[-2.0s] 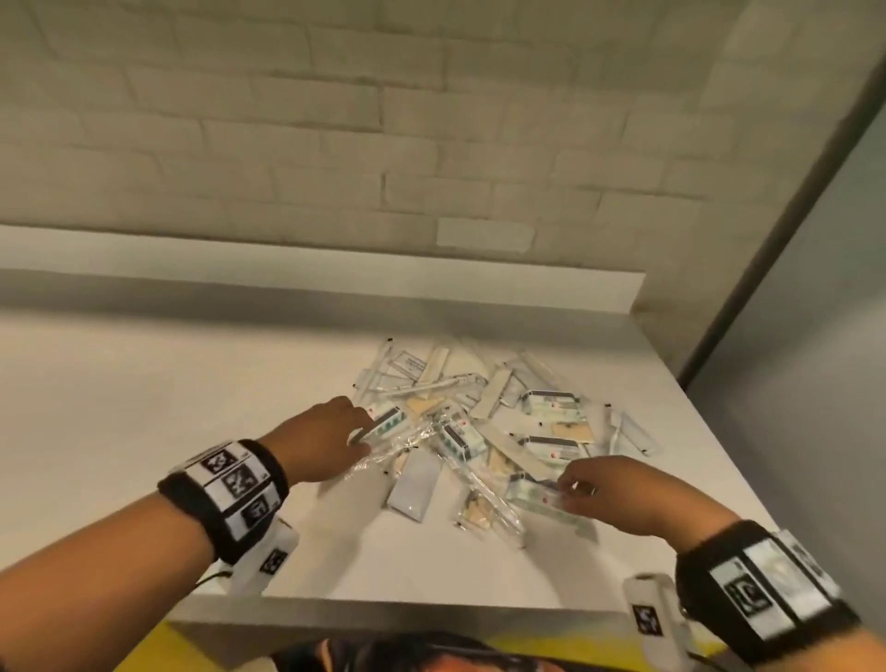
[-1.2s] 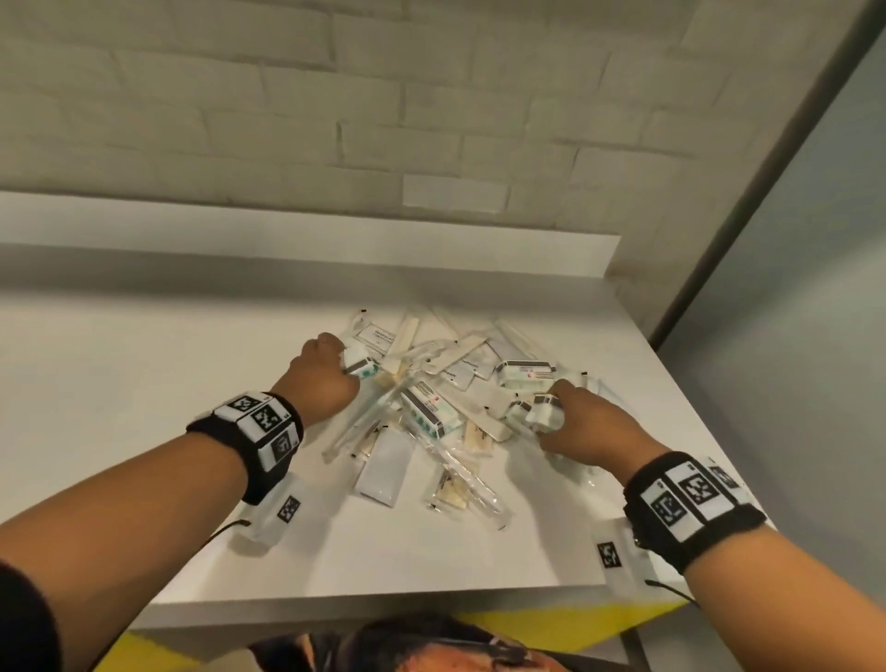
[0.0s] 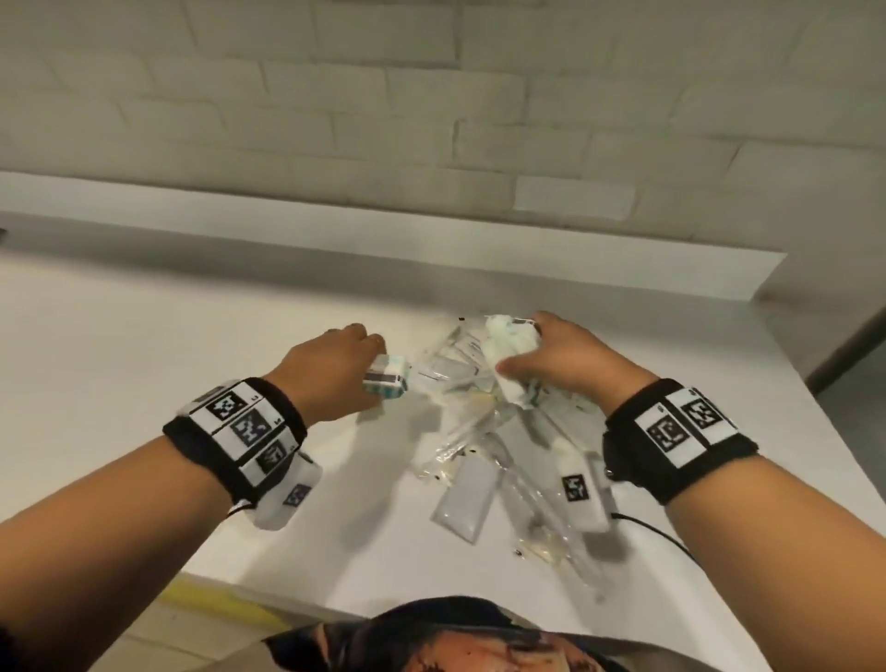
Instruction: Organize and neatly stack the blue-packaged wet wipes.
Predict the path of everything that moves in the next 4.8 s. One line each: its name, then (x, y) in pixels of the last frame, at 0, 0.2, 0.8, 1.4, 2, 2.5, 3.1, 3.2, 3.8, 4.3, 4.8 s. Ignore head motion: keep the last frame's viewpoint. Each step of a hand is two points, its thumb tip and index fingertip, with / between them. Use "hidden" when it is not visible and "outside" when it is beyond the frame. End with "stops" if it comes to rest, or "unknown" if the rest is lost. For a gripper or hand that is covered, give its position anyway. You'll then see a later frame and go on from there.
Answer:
teal and white wet wipes pack: hidden hidden (350, 447) (344, 444) (373, 432) (399, 419) (347, 394) (353, 397) stops
teal and white wet wipes pack: (386, 376) (325, 406) (372, 412) (364, 392) (356, 404) (342, 419) (343, 426) stops
teal and white wet wipes pack: (509, 334) (386, 345) (433, 363) (440, 369) (440, 369) hidden hidden hidden (401, 356) (372, 372) (377, 372)
teal and white wet wipes pack: (514, 360) (380, 366) hidden hidden hidden hidden hidden hidden hidden hidden (418, 390)
teal and white wet wipes pack: (522, 388) (390, 390) hidden hidden hidden hidden hidden hidden hidden hidden hidden
left hand: (384, 395)/(380, 356) (320, 427)/(325, 385) (371, 424)/(367, 405) (349, 393)/(355, 386) (360, 390)/(381, 388) (334, 403)/(333, 402) (333, 406)/(337, 364) (332, 407)/(340, 373) (341, 389)/(353, 391) (340, 388)/(356, 389) (360, 376)/(378, 370)
right hand: (498, 366)/(511, 338) (371, 370)/(386, 358) (429, 389)/(467, 336) (345, 453)/(361, 441) (383, 457)/(393, 427) (417, 387)/(393, 371) (370, 398)/(359, 383) (376, 386)/(364, 381) (410, 352)/(420, 348) (398, 353)/(386, 350) (418, 388)/(431, 386)

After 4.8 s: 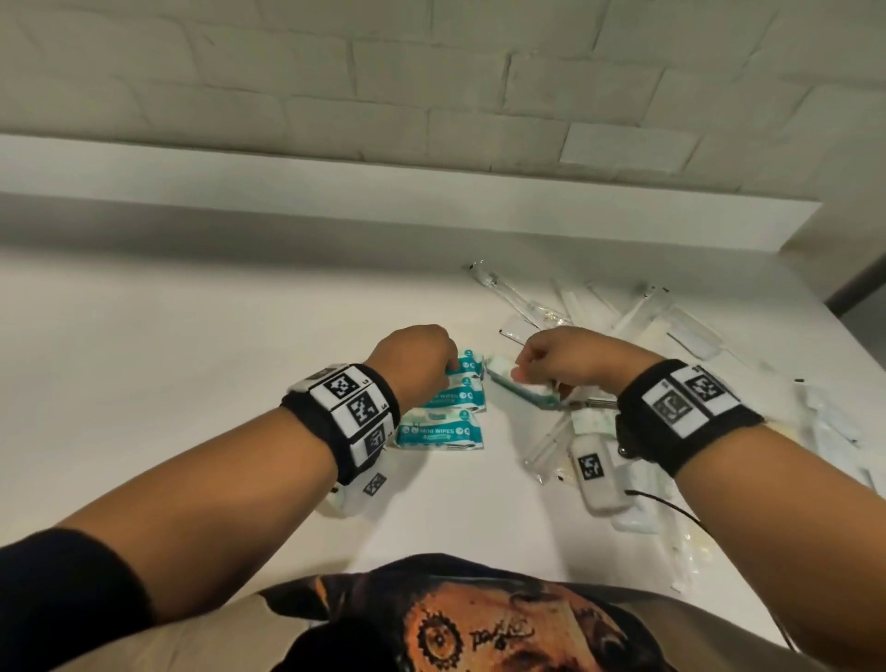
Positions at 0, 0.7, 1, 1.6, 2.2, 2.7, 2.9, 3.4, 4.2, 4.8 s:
teal and white wet wipes pack: (453, 396) (453, 396) (453, 396) (453, 396) (453, 396) (453, 396) (453, 396) (457, 380) (451, 277) (445, 278)
teal and white wet wipes pack: (438, 434) (438, 434) (438, 434) (438, 434) (438, 434) (438, 434) (438, 434) (454, 414) (448, 300) (437, 302)
teal and white wet wipes pack: (465, 366) (463, 367) (464, 364) (463, 364) (462, 363) (462, 363) (462, 363) (459, 352) (451, 256) (448, 257)
teal and white wet wipes pack: (523, 382) (449, 337) (462, 338) (462, 338) (462, 338) (457, 336) (455, 335) (439, 328) (434, 237) (441, 232)
teal and white wet wipes pack: hidden hidden (550, 345) (558, 368) (520, 350) (435, 317) (434, 316) (432, 304) (430, 218) (440, 214)
left hand: (444, 371)/(457, 361) (450, 378)/(458, 365) (452, 369)/(456, 361) (457, 364)/(448, 346) (455, 364)/(451, 338) (454, 368)/(451, 348) (457, 367)/(452, 344) (439, 423)/(457, 337) (445, 302)/(445, 260) (452, 290)/(436, 234)
right hand: (517, 379)/(525, 374) (466, 346)/(452, 313) (533, 330)/(515, 310) (556, 369)/(543, 343) (537, 368)/(522, 340) (459, 314)/(440, 306) (458, 313)/(439, 306) (466, 313)/(446, 313) (459, 237)/(448, 238) (513, 251)/(507, 240)

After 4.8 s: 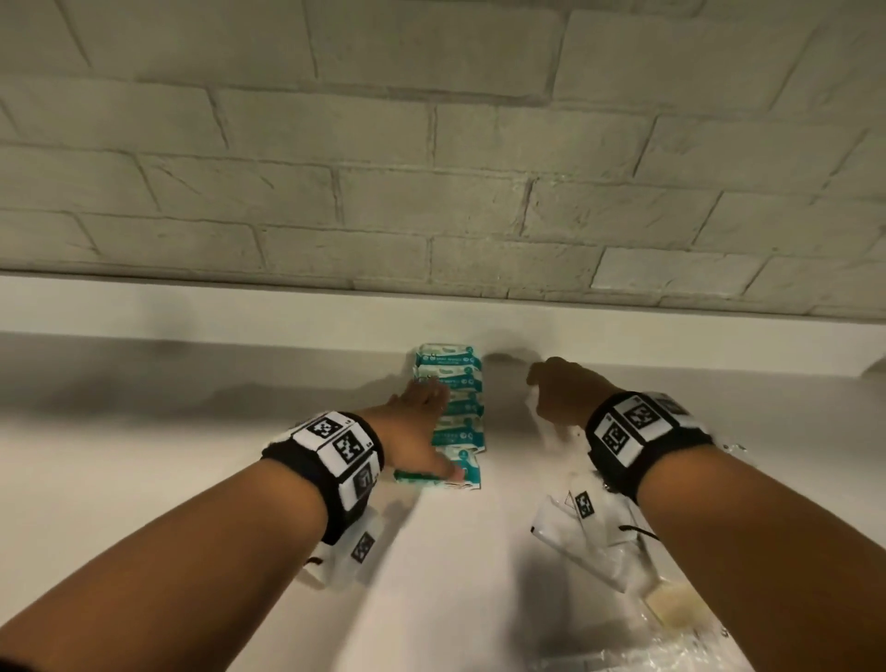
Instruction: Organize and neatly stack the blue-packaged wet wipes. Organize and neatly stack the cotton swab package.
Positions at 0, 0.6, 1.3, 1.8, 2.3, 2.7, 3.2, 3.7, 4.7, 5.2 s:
left hand: (465, 474)/(444, 383) (404, 347)/(399, 374) (404, 386)/(448, 405) (412, 386)/(455, 400) (405, 383)/(455, 401) (407, 374)/(447, 395) (407, 336)/(409, 352) (472, 425)/(445, 366) (464, 464)/(464, 387) outside/(631, 649)
right hand: (540, 399)/(531, 378) (492, 363)/(488, 389) (472, 496)/(470, 435) (476, 491)/(473, 428) (485, 460)/(476, 426) (497, 421)/(496, 396) (481, 390)/(479, 350) (470, 384)/(465, 352) (603, 437)/(595, 391) outside/(788, 624)

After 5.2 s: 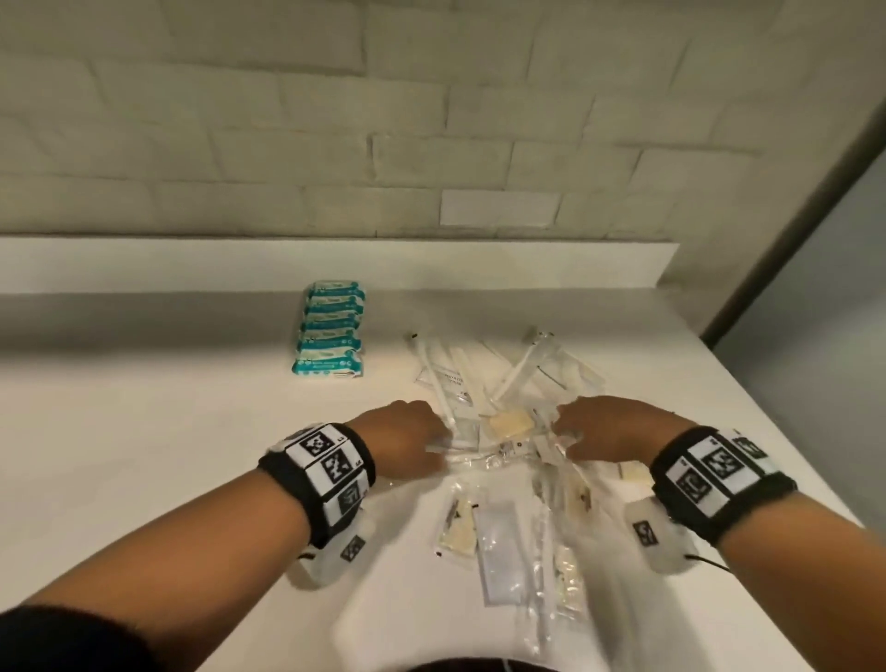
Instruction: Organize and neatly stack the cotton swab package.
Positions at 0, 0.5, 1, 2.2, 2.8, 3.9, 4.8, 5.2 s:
bunch of flat white sachets: hidden hidden (496, 396) (700, 463) (709, 444) (670, 475) (659, 457) (651, 448)
left hand: (448, 464)/(443, 450) (430, 462)/(420, 450) (405, 459)/(405, 449) (573, 535)/(518, 475) (623, 436)/(617, 420) (571, 413)/(600, 387) (577, 385)/(574, 371) (580, 384)/(560, 364)
right hand: (566, 448)/(550, 426) (458, 394)/(465, 395) (513, 402)/(513, 396) (708, 503)/(711, 461) (719, 480)/(714, 446) (692, 502)/(647, 464) (681, 481)/(637, 437) (668, 468)/(657, 441)

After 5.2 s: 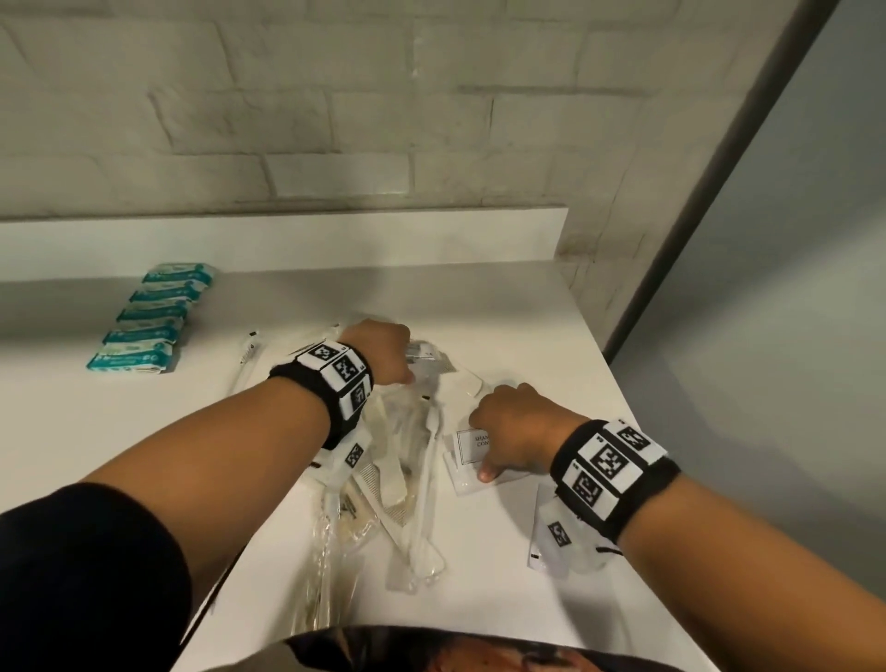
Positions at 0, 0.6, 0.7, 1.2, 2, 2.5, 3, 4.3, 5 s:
bunch of flat white sachets: (471, 449) (378, 349) (354, 371) (227, 400) (137, 377) (150, 367) (181, 354) (224, 371) (259, 340)
left hand: (413, 376)/(398, 353) (367, 315)/(416, 321) (369, 362)/(401, 344) (231, 417)/(246, 416) (137, 376)/(160, 346) (125, 347)/(187, 358) (178, 353)/(184, 309) (218, 364)/(191, 364) (219, 371)/(198, 327)
right hand: (480, 473)/(483, 439) (386, 340)/(384, 323) (360, 358)/(381, 344) (277, 364)/(283, 352) (156, 346)/(173, 343) (156, 344)/(163, 310) (247, 391)/(219, 371) (283, 361)/(227, 335) (253, 342)/(251, 314)

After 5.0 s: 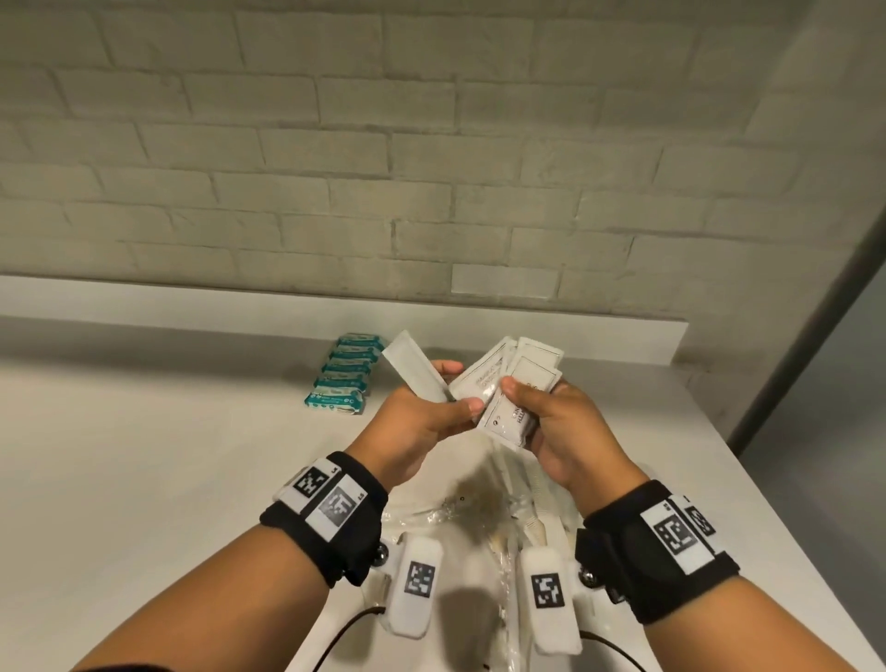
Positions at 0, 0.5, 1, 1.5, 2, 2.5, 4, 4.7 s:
bunch of flat white sachets: (505, 388) (494, 418) (532, 423) (487, 422) (466, 396) (457, 429) (419, 437) (420, 385)
left hand: (479, 405)/(468, 373) (481, 400)/(482, 397) (463, 425)/(448, 403) (448, 366)/(455, 360) (456, 380)/(476, 378) (457, 393)/(479, 403) (454, 363)/(476, 392) (412, 354)/(420, 359)
right hand: (499, 389)/(496, 369) (488, 430)/(476, 396) (512, 428)/(513, 401) (470, 426)/(462, 394) (458, 396)/(467, 379) (462, 435)/(445, 397) (399, 486)/(391, 335) (433, 389)/(428, 387)

